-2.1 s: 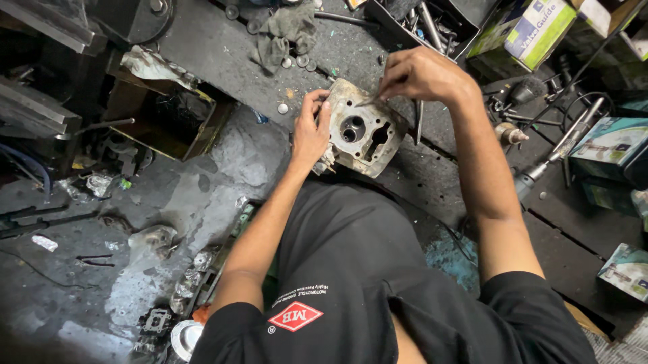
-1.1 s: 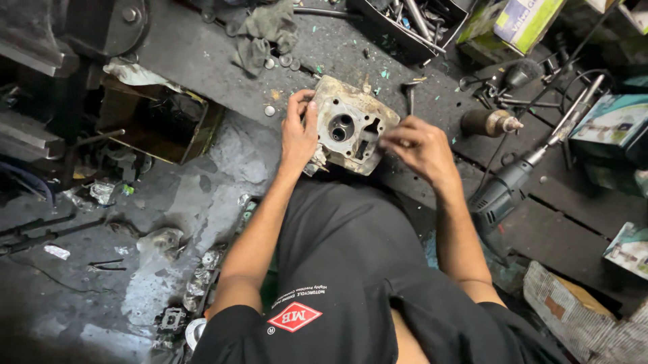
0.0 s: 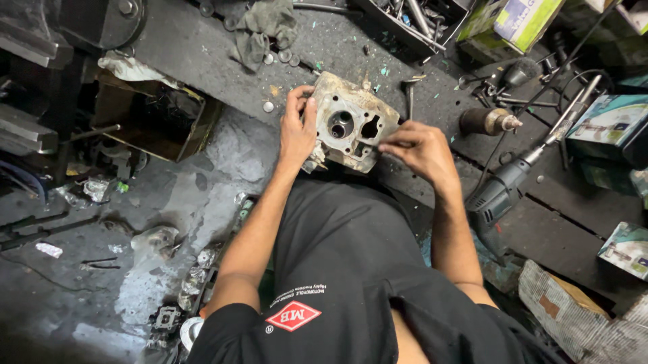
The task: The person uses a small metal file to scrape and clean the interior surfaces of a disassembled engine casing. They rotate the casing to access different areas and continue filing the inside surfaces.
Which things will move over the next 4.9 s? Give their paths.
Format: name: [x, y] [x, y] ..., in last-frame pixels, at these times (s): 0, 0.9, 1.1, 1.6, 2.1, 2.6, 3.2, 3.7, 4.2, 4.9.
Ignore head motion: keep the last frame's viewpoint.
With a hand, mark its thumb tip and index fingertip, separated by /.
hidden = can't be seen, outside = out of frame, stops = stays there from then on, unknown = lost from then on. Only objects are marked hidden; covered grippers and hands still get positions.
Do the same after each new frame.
small flat metal file: [377, 145] [374, 150] [369, 156] [375, 142] [375, 149] [375, 147] [386, 124] [377, 130] [374, 141] [384, 154]
right hand: [382, 141]/[386, 133] [379, 146]/[383, 139] [373, 153]/[376, 144] [374, 160]/[376, 151] [383, 146]/[389, 138] [383, 142]/[388, 135] [384, 140]/[387, 132] [383, 134]/[387, 127] [385, 132]/[388, 127] [392, 148]/[398, 140]

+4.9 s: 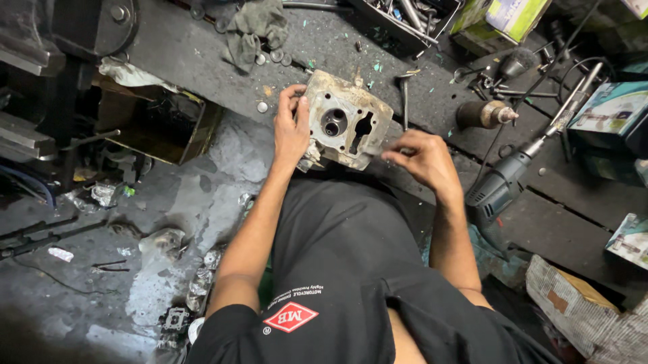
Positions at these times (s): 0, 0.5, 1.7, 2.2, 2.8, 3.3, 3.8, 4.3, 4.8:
small flat metal file: [380, 152] [380, 153] [382, 150] [380, 148] [380, 142] [381, 135] [371, 132] [361, 130] [360, 122]
right hand: [388, 146]/[393, 137] [387, 147]/[393, 139] [390, 142]/[397, 134] [385, 143]/[391, 136] [383, 156]/[390, 147] [386, 150]/[392, 141] [378, 137]/[383, 130] [367, 128]/[372, 118] [363, 133]/[368, 124]

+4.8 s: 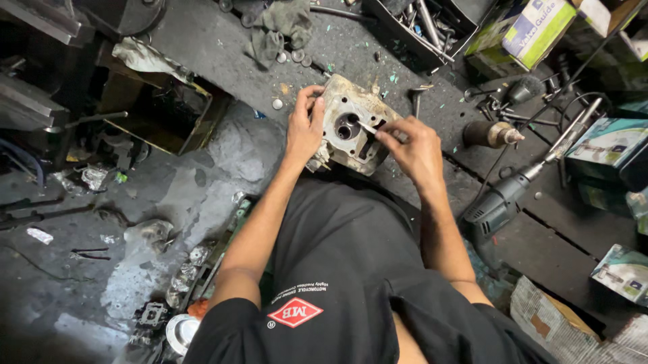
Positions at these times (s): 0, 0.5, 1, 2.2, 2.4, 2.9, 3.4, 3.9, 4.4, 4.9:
metal engine cylinder head casing: [355, 124] [358, 122] [355, 125] [360, 105] [360, 121] [359, 115] [353, 118] [344, 116] [351, 109] [358, 114]
small flat metal file: [374, 130] [371, 146] [416, 142] [414, 131] [411, 127] [382, 133] [369, 138] [382, 122] [381, 128] [366, 152]
left hand: [321, 100]/[319, 89] [321, 99]/[318, 87] [359, 72]/[364, 56] [316, 122]/[305, 120] [296, 125]/[284, 119] [355, 92]/[361, 63] [334, 103]/[375, 72] [328, 104]/[372, 64] [331, 93]/[366, 53] [337, 95]/[371, 65]
right hand: [376, 140]/[381, 133] [376, 146]/[381, 139] [397, 139]/[401, 132] [393, 130]/[403, 116] [393, 132]/[401, 117] [385, 144]/[388, 137] [381, 140]/[382, 133] [387, 126]/[389, 116] [375, 142]/[381, 137] [372, 153]/[380, 150]

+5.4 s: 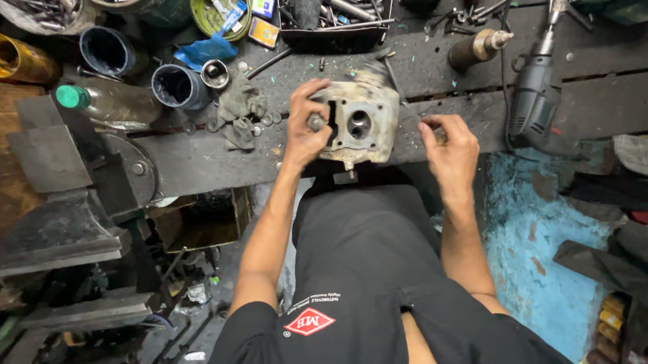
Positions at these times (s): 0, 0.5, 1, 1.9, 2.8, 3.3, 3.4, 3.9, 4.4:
metal engine cylinder head casing: [355, 120] [318, 111] [323, 102] [322, 97] [311, 111] stops
small flat metal file: [438, 133] [353, 132] [354, 98] [356, 101] [373, 94] [345, 110] [344, 109] [342, 101] [343, 97]
left hand: [327, 124]/[322, 114] [304, 135]/[300, 129] [307, 130]/[281, 111] [313, 121]/[265, 104] [307, 122]/[314, 99] stops
right hand: [417, 127]/[423, 120] [366, 136]/[361, 123] [364, 103]/[359, 93] [367, 105]/[363, 94] [383, 101]/[379, 93] [349, 113]/[349, 104] [350, 109]/[352, 102] [350, 107]/[353, 100] [351, 106]/[354, 96]

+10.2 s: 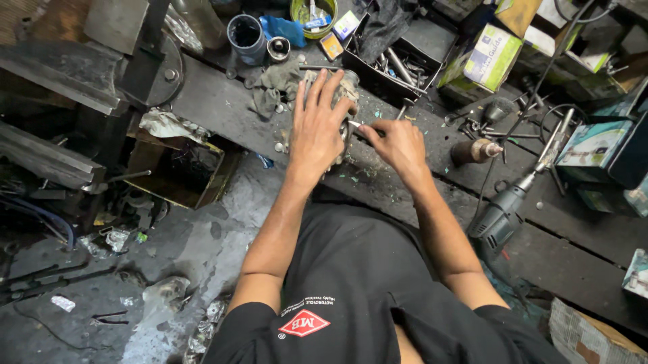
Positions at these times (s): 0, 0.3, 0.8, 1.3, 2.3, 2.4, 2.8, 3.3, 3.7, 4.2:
small flat metal file: [357, 125] [353, 133] [367, 119] [355, 142] [358, 137] [355, 134] [354, 131] [356, 134] [356, 134] hidden
left hand: [338, 123]/[350, 108] [339, 122]/[349, 109] [332, 117]/[345, 106] [332, 120]/[347, 108] [333, 120]/[352, 89] [335, 121]/[355, 90] [338, 120]/[355, 101] [339, 122]/[357, 108] [332, 125]/[349, 79] [333, 126]/[349, 79]
right hand: [360, 130]/[368, 129] [357, 136]/[367, 134] [370, 129]/[376, 128] [357, 145]/[365, 142] [357, 142]/[372, 142] [356, 137]/[369, 136] [359, 136]/[368, 133] [357, 140]/[371, 135] [356, 137]/[373, 129] [357, 138]/[372, 127]

